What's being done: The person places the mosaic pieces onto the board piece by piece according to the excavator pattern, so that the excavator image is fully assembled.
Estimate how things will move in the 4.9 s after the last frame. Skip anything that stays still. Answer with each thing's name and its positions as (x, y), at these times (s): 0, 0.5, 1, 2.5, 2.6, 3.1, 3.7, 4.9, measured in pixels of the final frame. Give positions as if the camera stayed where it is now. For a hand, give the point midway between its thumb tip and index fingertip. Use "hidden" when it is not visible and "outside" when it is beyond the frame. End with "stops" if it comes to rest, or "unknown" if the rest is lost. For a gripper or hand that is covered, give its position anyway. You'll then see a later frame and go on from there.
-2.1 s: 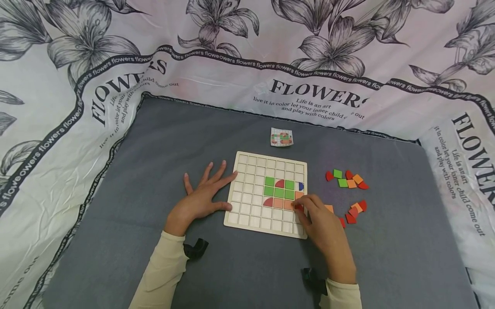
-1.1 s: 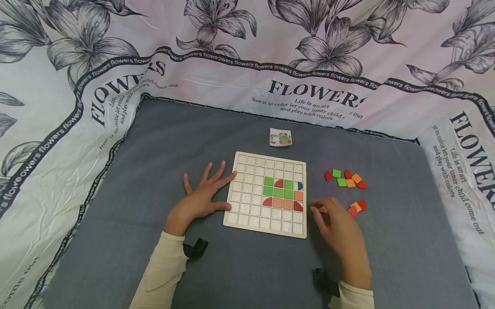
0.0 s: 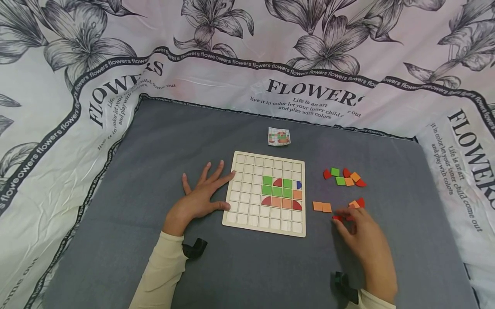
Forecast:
red quarter-circle tile: (337, 219) (336, 219) (326, 215) (265, 210) stops
right hand: (337, 217) (336, 218) (327, 214) (268, 211) (268, 211) (268, 211) (275, 208) (320, 206)

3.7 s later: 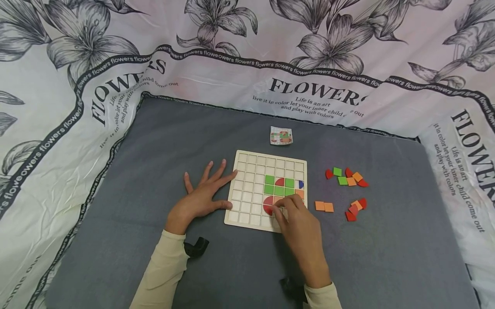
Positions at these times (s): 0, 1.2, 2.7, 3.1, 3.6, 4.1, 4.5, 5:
orange square tile: (319, 206) (317, 206) (278, 211) stops
right hand: (278, 208) (323, 206) (283, 212) (282, 213) (281, 214) (281, 214) (280, 214) (296, 207)

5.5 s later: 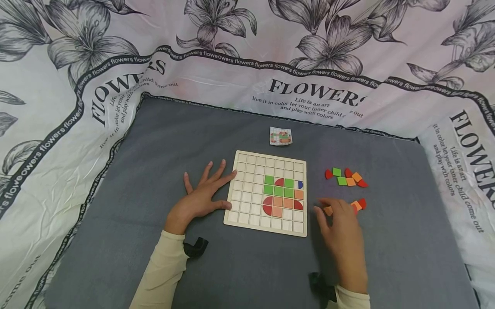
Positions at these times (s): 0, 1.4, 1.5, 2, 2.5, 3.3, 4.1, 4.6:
orange square tile: (328, 210) (326, 210) (323, 209) (302, 210) (288, 213) stops
right hand: (321, 205) (332, 210) (329, 210) (309, 212) (294, 217) (291, 215) (295, 211) (307, 206)

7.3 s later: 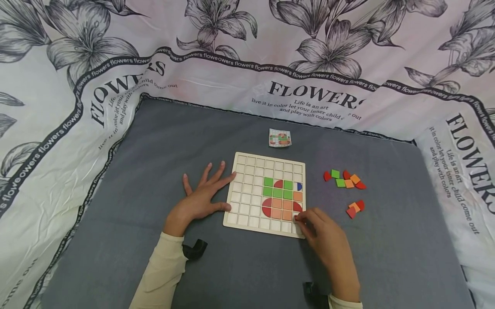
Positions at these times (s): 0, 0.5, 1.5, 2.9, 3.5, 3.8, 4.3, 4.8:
right hand: (301, 222) (300, 222) (300, 220) (332, 203) (331, 177) (329, 175) (326, 176) (324, 176)

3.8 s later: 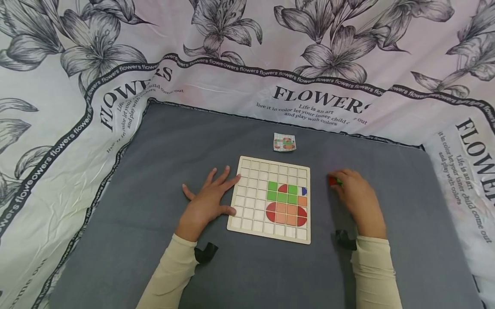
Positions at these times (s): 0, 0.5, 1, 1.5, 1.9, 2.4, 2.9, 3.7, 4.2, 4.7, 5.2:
red quarter-circle tile: (332, 181) (329, 179) (324, 179) (305, 174) (279, 174) (273, 175) stops
right hand: (334, 180) (331, 181) (329, 180) (309, 175) (283, 176) (277, 177) (275, 178) (283, 188) (291, 184) (309, 182) (340, 182)

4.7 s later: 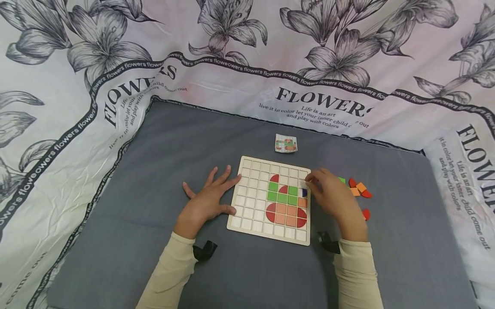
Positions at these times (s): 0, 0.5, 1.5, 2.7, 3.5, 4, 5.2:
orange square tile: (355, 191) (355, 192) (355, 192) (337, 184) (291, 178) (286, 178) (282, 179)
right hand: (310, 184) (340, 184) (356, 191) (340, 185) (292, 180) (288, 178) (285, 180)

